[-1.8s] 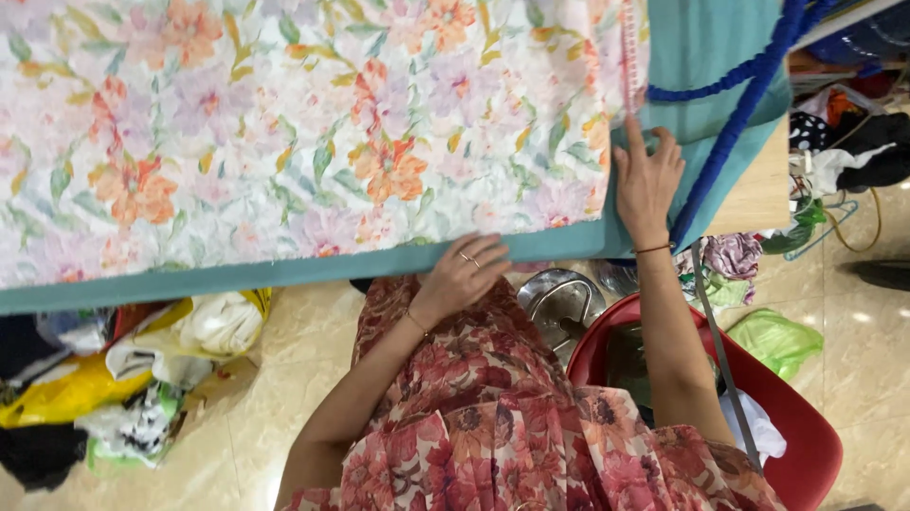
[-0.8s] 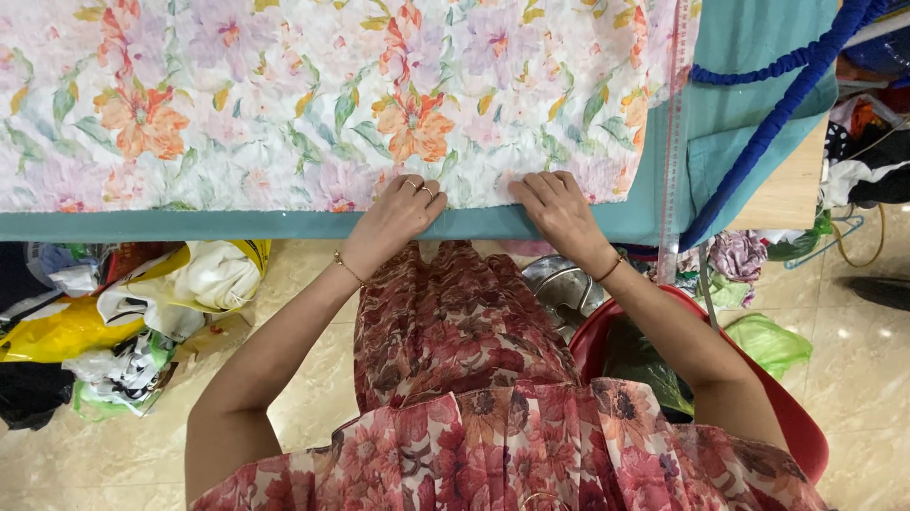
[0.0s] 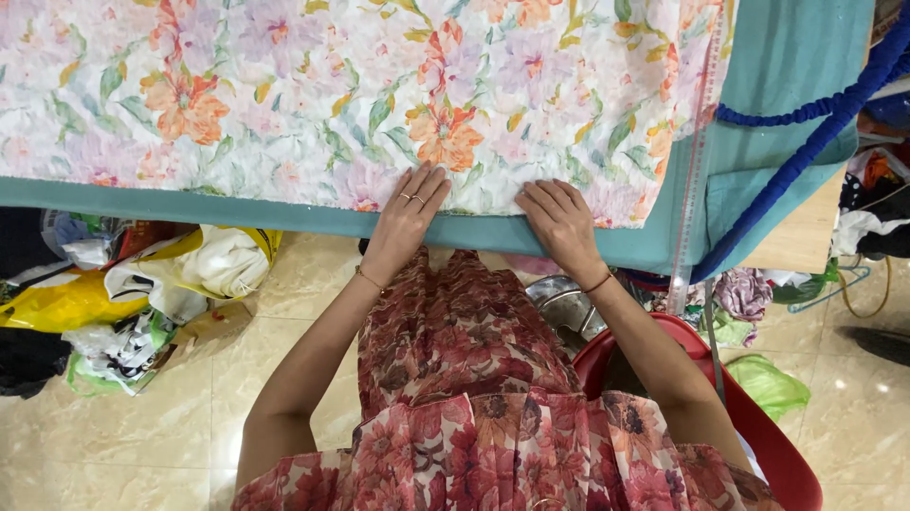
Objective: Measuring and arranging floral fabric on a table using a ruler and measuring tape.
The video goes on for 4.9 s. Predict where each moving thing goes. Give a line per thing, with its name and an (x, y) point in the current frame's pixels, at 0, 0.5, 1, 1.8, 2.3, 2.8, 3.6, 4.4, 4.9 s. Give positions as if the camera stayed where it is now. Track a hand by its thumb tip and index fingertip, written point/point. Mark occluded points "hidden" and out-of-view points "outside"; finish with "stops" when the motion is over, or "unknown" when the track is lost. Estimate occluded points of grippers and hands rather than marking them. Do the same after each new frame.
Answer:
left hand: (425, 208)/(446, 179) (458, 220)/(461, 179) (394, 206)/(397, 181) (330, 186)/(347, 164) (365, 180)/(384, 163) (362, 188)/(372, 172) (320, 154)/(325, 133) (305, 128)/(267, 80) (397, 160)/(388, 109)
right hand: (528, 211)/(522, 197) (532, 208)/(522, 188) (512, 220)/(520, 180) (429, 218)/(429, 189) (416, 196)/(407, 173) (418, 194)/(409, 169) (371, 156)/(342, 130) (358, 160)/(354, 136) (479, 150)/(469, 132)

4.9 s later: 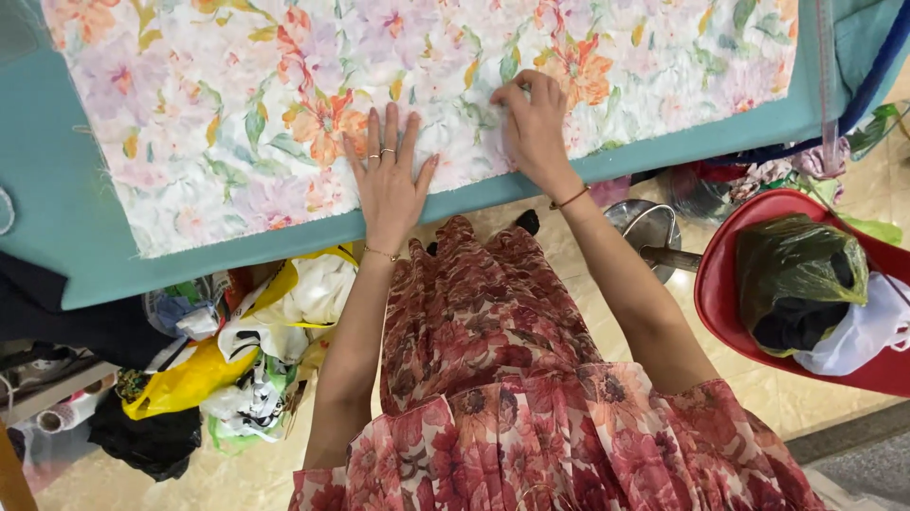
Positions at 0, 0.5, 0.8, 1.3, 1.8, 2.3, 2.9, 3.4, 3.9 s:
long clear ruler with red markings: (826, 57) (826, 57) (826, 57) (826, 57) outside (750, 1) (675, 17) (366, 166) (360, 150)
left hand: (435, 158)/(411, 113) (449, 159)/(426, 115) (519, 173)/(513, 125) (499, 210)/(510, 181) (488, 198)/(470, 149) (322, 231)/(276, 209) (372, 196)/(336, 159) (286, 191)/(240, 173) (265, 195)/(205, 187)
right hand: (510, 115)/(494, 101) (563, 108)/(551, 97) (548, 117)/(534, 110) (551, 144)/(551, 127) (764, 86)/(792, 57) (766, 75)/(761, 72) (696, 136)/(696, 128) (517, 146)/(501, 133) (504, 130)/(489, 119)

